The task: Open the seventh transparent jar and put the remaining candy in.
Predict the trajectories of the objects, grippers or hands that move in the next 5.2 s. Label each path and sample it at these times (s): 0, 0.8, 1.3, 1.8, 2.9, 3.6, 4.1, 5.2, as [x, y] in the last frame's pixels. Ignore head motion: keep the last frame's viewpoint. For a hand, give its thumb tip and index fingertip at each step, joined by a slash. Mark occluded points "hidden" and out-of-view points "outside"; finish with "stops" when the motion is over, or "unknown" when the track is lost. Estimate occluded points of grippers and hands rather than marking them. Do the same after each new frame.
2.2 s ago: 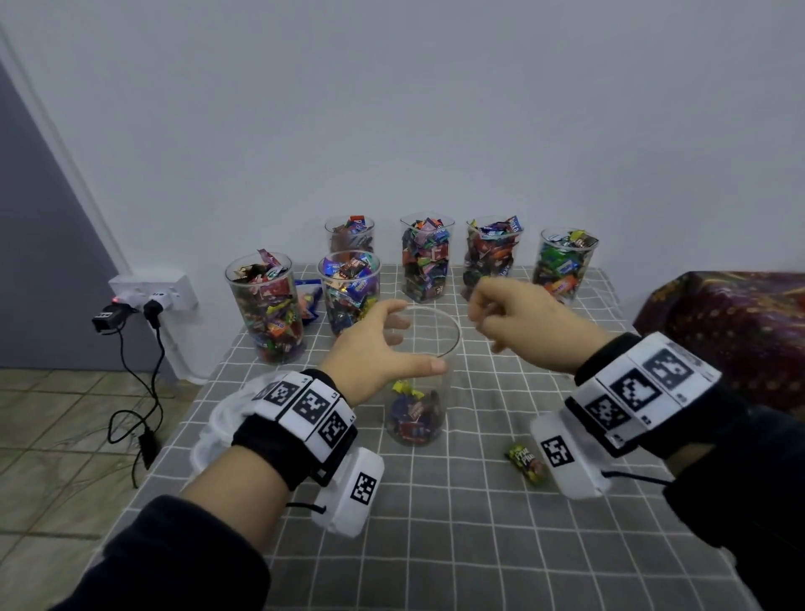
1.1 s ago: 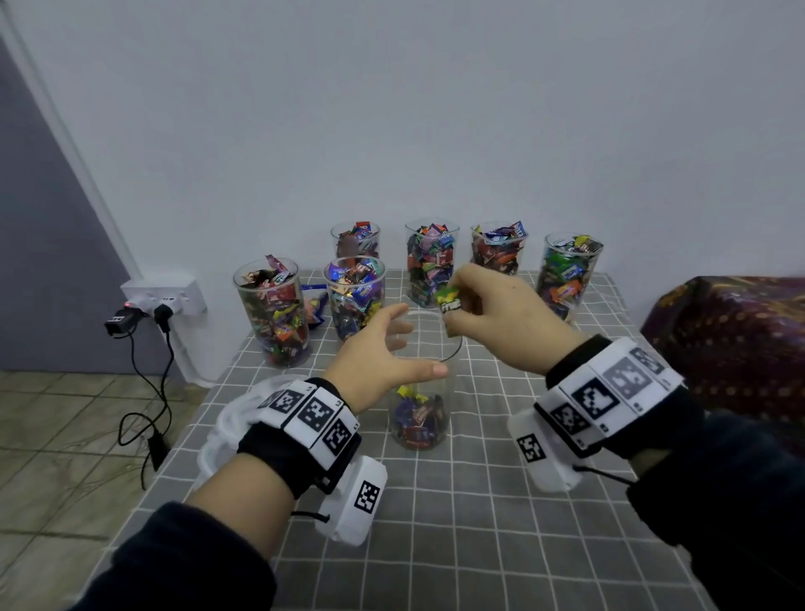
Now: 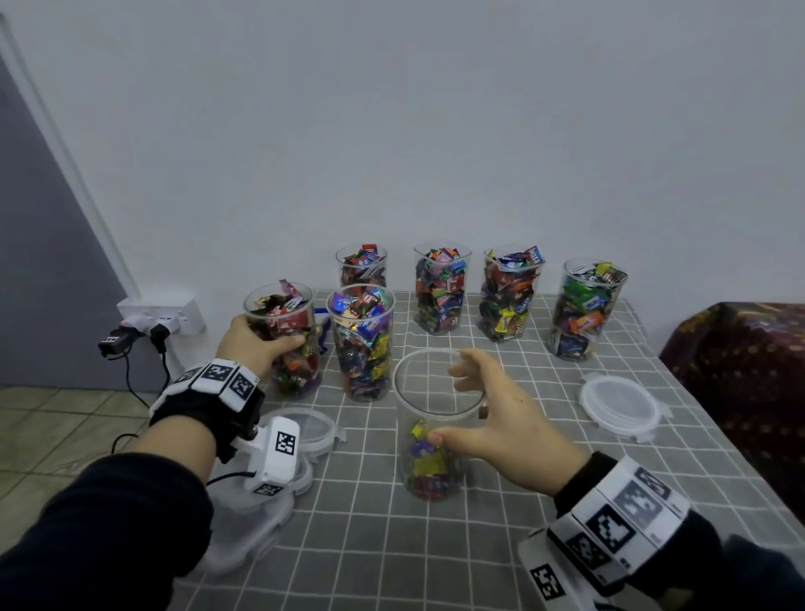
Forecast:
blue and clear candy bag: [323, 330] [323, 330] [284, 314] [245, 299] [403, 473] [348, 543] [345, 536] [231, 439]
clear jar of candy topped with red and dark wrappers: [287, 338] [306, 345] stops
left hand: [307, 339]/[272, 329] [275, 316]/[258, 331] [270, 346]/[264, 332] [244, 316]/[230, 318] [363, 481]/[380, 435] [363, 435]/[358, 464] [327, 460]/[320, 488] [315, 354]/[277, 298]
right hand: [424, 434]/[453, 344] [421, 441]/[449, 352] [429, 438]/[451, 348] [418, 438]/[452, 351] [438, 403]/[450, 420] [362, 458]/[357, 490] [394, 454]/[403, 488] [341, 418]/[331, 486]

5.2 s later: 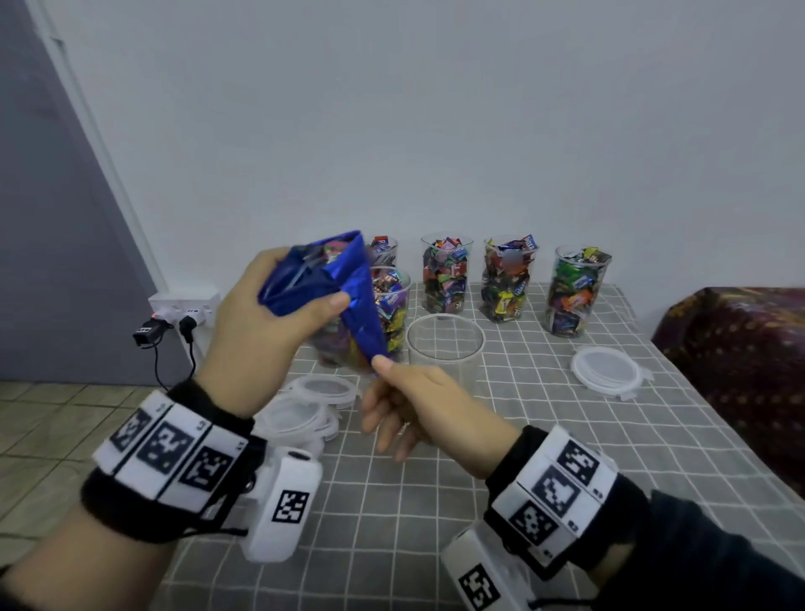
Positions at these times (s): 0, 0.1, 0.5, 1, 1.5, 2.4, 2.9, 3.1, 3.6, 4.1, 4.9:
blue and clear candy bag: [330, 292] [356, 275] [471, 247] [496, 284] [474, 294] [451, 292] [441, 276] [450, 276] [604, 283] outside outside
left hand: [352, 296]/[324, 253] [379, 276]/[349, 231] [457, 260]/[440, 236] [472, 349]/[405, 285] [471, 371]/[428, 321] [469, 373]/[428, 317] [444, 303]/[437, 288] [454, 304]/[454, 290] [552, 377]/[562, 382] [714, 555]/[690, 498] [702, 554]/[675, 495]
right hand: [370, 351]/[363, 400] [383, 322]/[364, 368] [497, 258]/[466, 261] [503, 281]/[530, 258] [477, 294]/[521, 235] [452, 292]/[467, 265] [447, 288]/[460, 264] [447, 291]/[449, 279] [613, 283]/[596, 277] outside outside

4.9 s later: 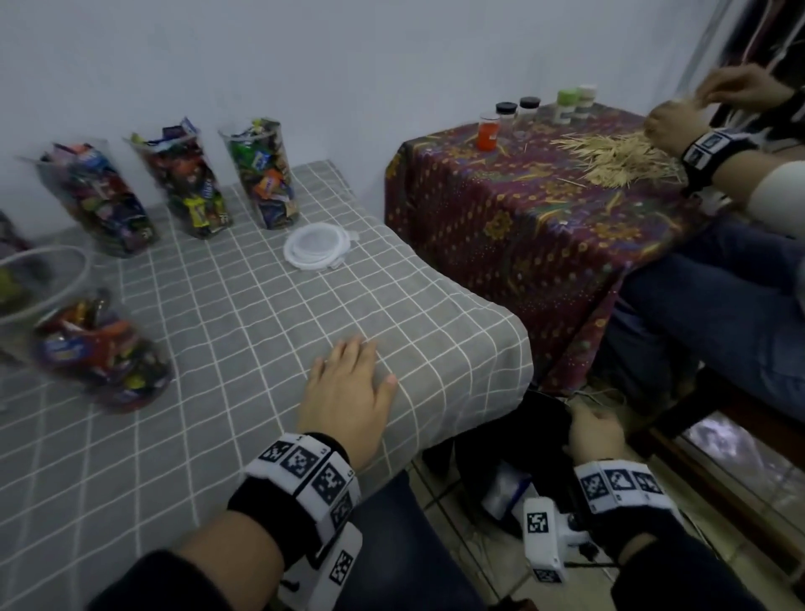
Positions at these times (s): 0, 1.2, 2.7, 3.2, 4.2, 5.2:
clear jar partly filled with candy: [78, 334] [78, 334] [78, 334] [78, 334] [16, 339] [144, 206]
round clear clip lid: [317, 244] [291, 248] [111, 249] outside [7, 270] [196, 158]
left hand: [388, 367]/[371, 330] [296, 383]/[278, 339] [114, 313]/[8, 286] [123, 318]/[19, 278] [93, 337]/[58, 271] [6, 274]/outside
right hand: [568, 397]/[565, 407] [282, 277]/[291, 229] [100, 282]/[95, 205] outside [39, 320]/[60, 236] [191, 189]/[232, 144]

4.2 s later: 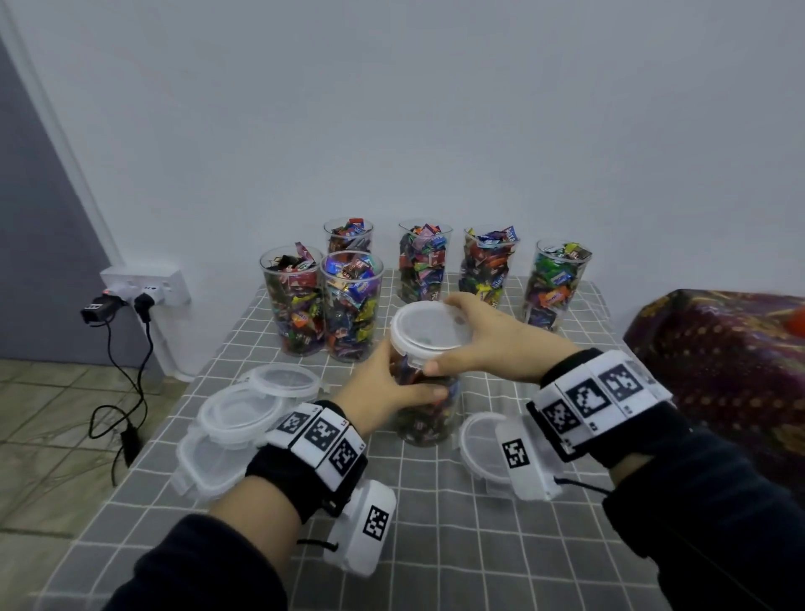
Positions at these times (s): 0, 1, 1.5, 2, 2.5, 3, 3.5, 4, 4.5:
clear jar partly filled with candy: [426, 383] [544, 330] [586, 338] stops
clear jar of candy topped with shiny blue wrappers: [352, 305] [351, 301] [359, 303] [379, 316] [427, 347] [452, 378] [454, 384] [453, 382] [465, 375]
round clear clip lid: [430, 328] [556, 283] [603, 293] stops
round clear clip lid: [484, 445] [484, 445] [484, 445] [497, 446] [496, 381] [452, 323] [454, 334] [457, 331] [469, 321]
left hand: [447, 394]/[422, 324] [380, 306]/[316, 289] [384, 303]/[325, 296] [416, 322]/[368, 301] [453, 372]/[428, 329] [477, 403]/[452, 342] [477, 408]/[447, 338] [474, 409]/[447, 344] [482, 395]/[435, 342]
right hand: [424, 366]/[441, 305] [533, 300]/[572, 271] [569, 306]/[626, 276] [488, 467]/[467, 388] [485, 408]/[476, 328] [444, 364]/[429, 275] [443, 367]/[433, 292] [443, 366]/[456, 294] [430, 337]/[484, 308]

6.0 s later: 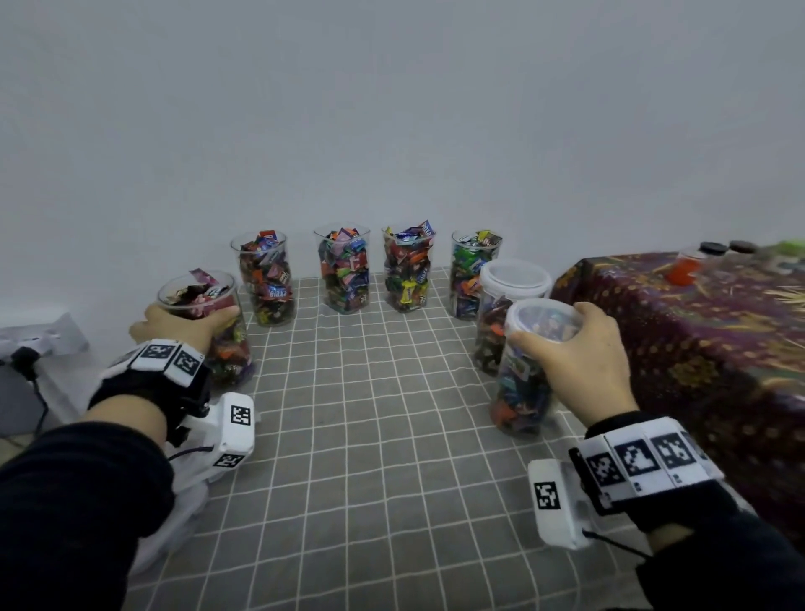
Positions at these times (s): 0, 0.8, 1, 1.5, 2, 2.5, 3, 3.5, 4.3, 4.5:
clear jar of candy topped with red and dark wrappers: [211, 333] [339, 378] [339, 384] [338, 382] [343, 384] [344, 391] [350, 389] [339, 388] [287, 327] [240, 309]
clear jar of candy topped with shiny blue wrappers: [531, 375] [546, 368] stops
round clear clip lid: hidden hidden hidden [226, 430] [250, 384] [349, 320] [359, 328] [352, 327] [290, 284] [238, 270]
left hand: [235, 307]/[160, 308] [361, 382]/[354, 324] [319, 400]/[299, 332] [263, 420]/[208, 387] [284, 391]/[240, 381] [381, 355]/[347, 316] [382, 361]/[352, 306] [383, 357]/[352, 298] [315, 305]/[285, 272] [265, 286]/[215, 246]
right hand: [508, 328]/[554, 314] [334, 369]/[376, 306] [318, 379]/[362, 306] [316, 380]/[358, 318] [318, 381]/[358, 320] [316, 386]/[350, 335] [322, 382]/[358, 327] [326, 379]/[360, 317] [408, 308]/[434, 280] [415, 284]/[477, 272]

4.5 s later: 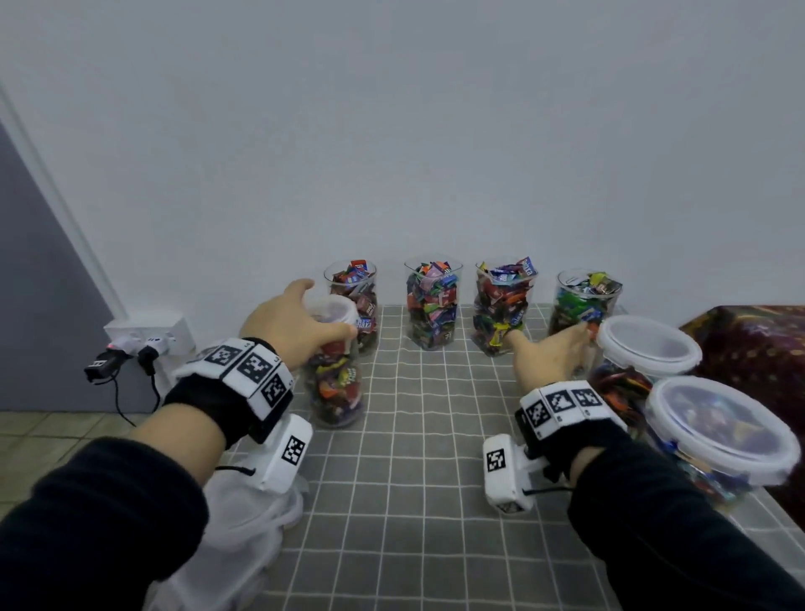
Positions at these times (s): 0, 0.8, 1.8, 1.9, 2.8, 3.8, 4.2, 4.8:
clear jar of candy topped with red and dark wrappers: [333, 368] [291, 350] [277, 371] stops
clear jar of candy topped with green wrappers: [581, 306] [572, 304] [442, 407] [433, 419] [399, 480] [399, 485] [407, 489] [404, 489]
round clear clip lid: [331, 311] [298, 307] [284, 318] stops
round clear clip lid: [245, 506] [245, 506] [245, 506] [261, 506] [412, 443] [416, 448] [412, 462] [404, 455]
left hand: [355, 327]/[311, 280] [322, 323]/[275, 286] [300, 484]/[290, 393] [284, 512]/[278, 415] [440, 465]/[423, 365] [445, 472]/[421, 374] [456, 399]/[391, 412] [427, 401]/[397, 418]
right hand: [512, 332]/[589, 324] [547, 318]/[544, 334] [406, 434]/[450, 373] [399, 451]/[439, 386] [370, 522]/[403, 416] [377, 503]/[417, 406] [340, 519]/[443, 378] [360, 495]/[421, 401]

